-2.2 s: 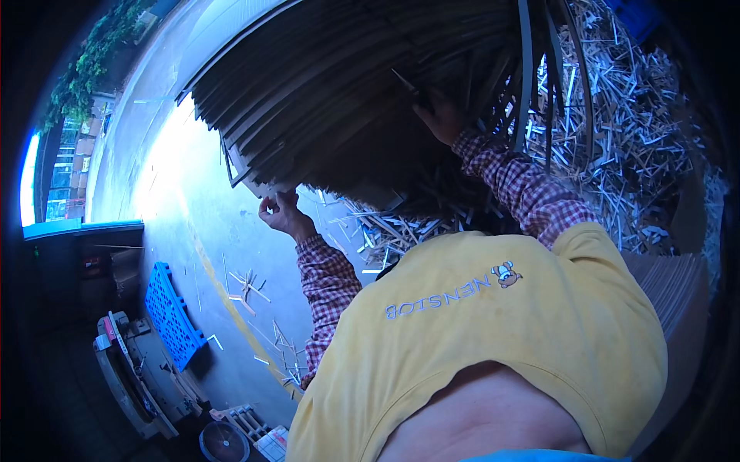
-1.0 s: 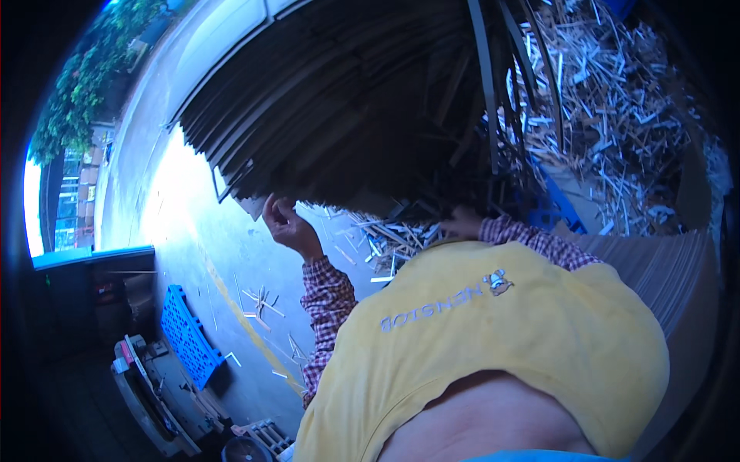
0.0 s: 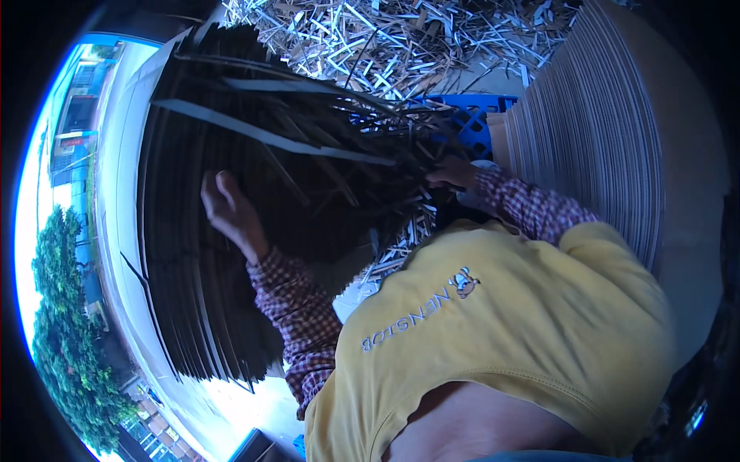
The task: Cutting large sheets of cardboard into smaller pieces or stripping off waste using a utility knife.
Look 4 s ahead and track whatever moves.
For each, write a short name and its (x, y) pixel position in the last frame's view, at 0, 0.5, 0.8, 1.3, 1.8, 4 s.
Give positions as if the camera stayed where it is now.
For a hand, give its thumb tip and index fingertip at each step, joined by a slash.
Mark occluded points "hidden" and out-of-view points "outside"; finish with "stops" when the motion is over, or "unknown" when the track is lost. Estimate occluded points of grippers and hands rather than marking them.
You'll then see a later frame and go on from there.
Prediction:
black long-nose pliers: (441, 201) (535, 175) (529, 165) (492, 81) (450, 18) (87, 179)
long cardboard offcut strips: (266, 136) (266, 136) (266, 136) (266, 136) hidden (252, 80)
left hand: (225, 172)/(211, 171) (227, 132)/(180, 174) (205, 157)/(182, 169) (235, 132)/(205, 165) (238, 99)/(196, 147) (292, 37)/(274, 53)
right hand: (426, 176)/(430, 183) (530, 167)/(528, 179) (524, 160)/(522, 172) (491, 107)/(493, 121) (443, 21)/(450, 31) (98, 177)/(98, 179)

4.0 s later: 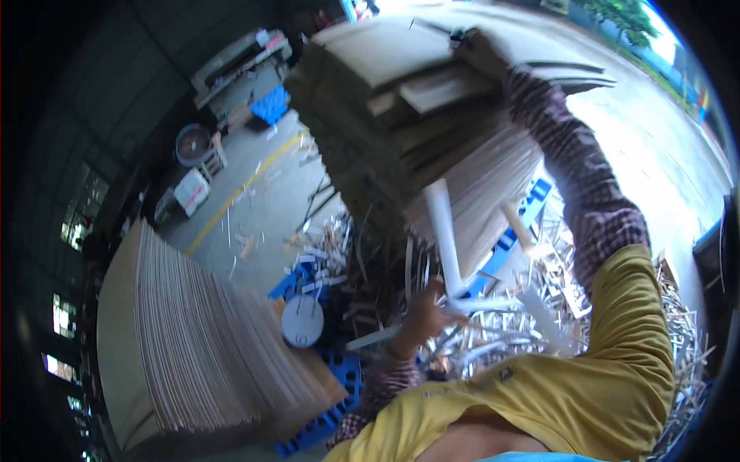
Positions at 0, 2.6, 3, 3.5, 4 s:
black long-nose pliers: (451, 35) hidden (511, 181) (408, 236) (450, 305)
left hand: (450, 315)/(438, 285) (417, 249)/(394, 235) (453, 298)/(450, 301) (315, 226)/(308, 212) (324, 76)/(324, 61)
right hand: (439, 50)/(453, 48) (462, 28)/(475, 32) (518, 203)/(504, 193) (409, 241)/(410, 261) (448, 331)/(444, 322)

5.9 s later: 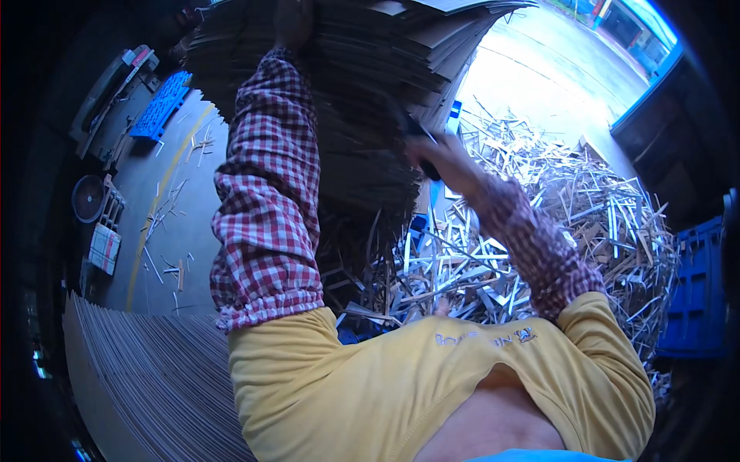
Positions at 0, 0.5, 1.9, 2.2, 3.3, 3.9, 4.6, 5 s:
black long-nose pliers: (416, 139) (405, 135) (380, 121) (381, 121) (349, 115) (461, 262) (413, 134) (421, 191)
left hand: outside outside outside outside outside (325, 6)/outside (335, 10)/outside (336, 17)/(334, 2)
right hand: (414, 153)/(415, 168) (404, 152)/(404, 159) (377, 139)/(381, 147) (380, 144)/(387, 151) (359, 136)/(344, 133) (460, 276)/(462, 282) (411, 131)/(405, 146) (420, 194)/(425, 201)

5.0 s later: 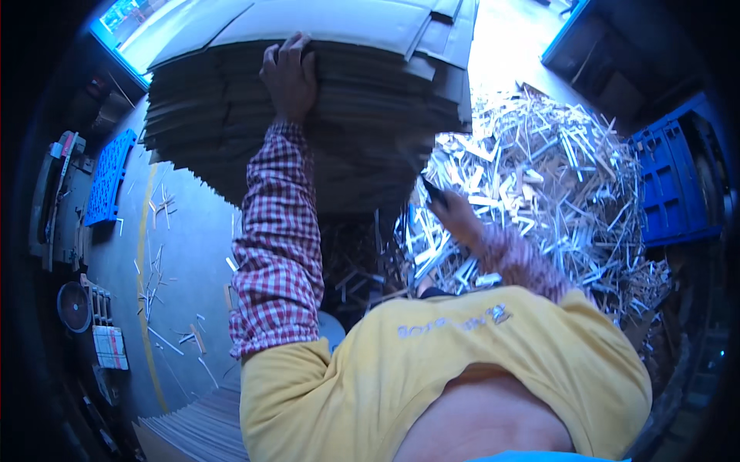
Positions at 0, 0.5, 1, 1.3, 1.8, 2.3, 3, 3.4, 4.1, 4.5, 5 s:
black long-nose pliers: (432, 191) (458, 183) (434, 136) (439, 145) (479, 229) (426, 142) (415, 127) (404, 117) (481, 200) (498, 182) (493, 129)
left hand: (320, 49)/(314, 33) (309, 48)/(302, 31) (309, 47)/(301, 31) (311, 54)/(311, 37) (313, 59)/(312, 41) (315, 56)/(314, 38) (299, 14)/(294, 3) (290, 22)/(290, 16) (279, 27)/(282, 21) stops
right hand: (434, 195)/(436, 197) (465, 196)/(458, 205) (434, 128)/(431, 150) (440, 156)/(440, 173) (480, 236)/(480, 244) (432, 148)/(429, 168) (417, 128)/(413, 144) (400, 131)/(403, 142) (490, 214)/(482, 217) (501, 192)/(494, 206) (498, 134)/(483, 147)

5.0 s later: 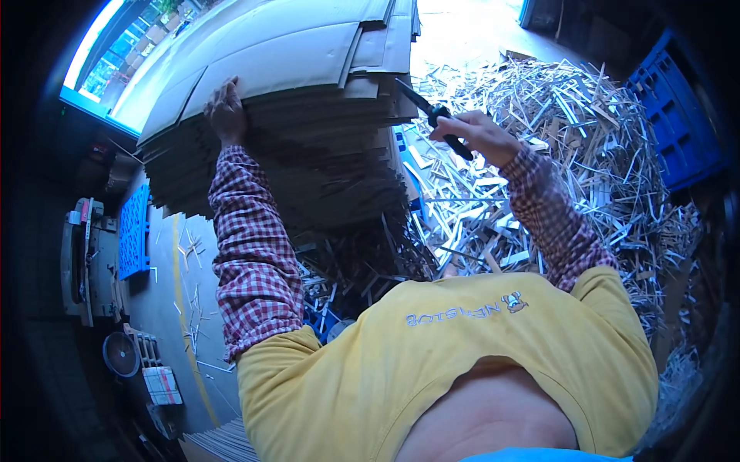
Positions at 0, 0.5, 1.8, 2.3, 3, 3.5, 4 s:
black long-nose pliers: (437, 118) (447, 170) (522, 168) (248, 81) (238, 94) (243, 86) (241, 88)
bundle of large cardboard sheets: (283, 37) (290, 62) (287, 55) (282, 50) (279, 56) (272, 62) (286, 57)
thin cardboard edge strip: hidden hidden (289, 118) (274, 124) (245, 155) (325, 185) (325, 185)
left hand: (232, 86)/(236, 78) (278, 134)/(267, 107) (211, 136)/(210, 131) (226, 137)/(222, 130) (230, 183)/(230, 186) (253, 171)/(241, 172) (212, 144)/(212, 139)
right hand: (440, 122)/(435, 139) (457, 184)/(457, 199) (534, 183)/(530, 183) (259, 88)/(263, 73) (255, 102)/(255, 85) stops

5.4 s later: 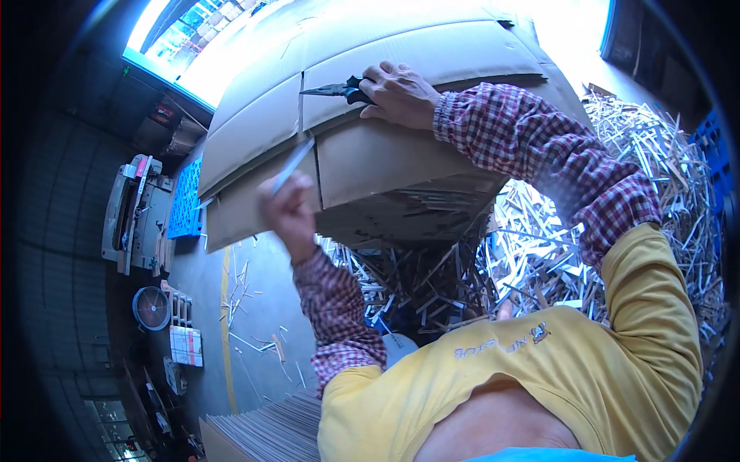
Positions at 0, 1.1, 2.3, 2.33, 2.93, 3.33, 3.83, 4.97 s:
black long-nose pliers: (348, 90) (503, 21) (577, 90) (575, 94) (523, 57) (511, 62) (460, 195) (473, 187)
bundle of large cardboard sheets: (376, 69) (404, 39) (404, 66) (410, 67) (373, 61) stops
thin cardboard edge strip: (440, 226) (440, 226) (440, 226) (440, 226) (420, 161) (423, 313) hidden hidden
left hand: (262, 197)/(281, 206) (350, 97)/(319, 71) (441, 162)/(456, 136) (454, 173)/(468, 148) (432, 180)/(419, 173) (506, 324)/(509, 315) (418, 260)/(412, 249) (359, 110)/(347, 94)
right hand: (366, 109)/(370, 85) (490, 40)/(502, 38) (570, 97)/(562, 100) (567, 98)/(558, 101) (512, 66)/(516, 54) (502, 75)/(515, 82) (456, 193)/(454, 197) (476, 212)/(478, 216)

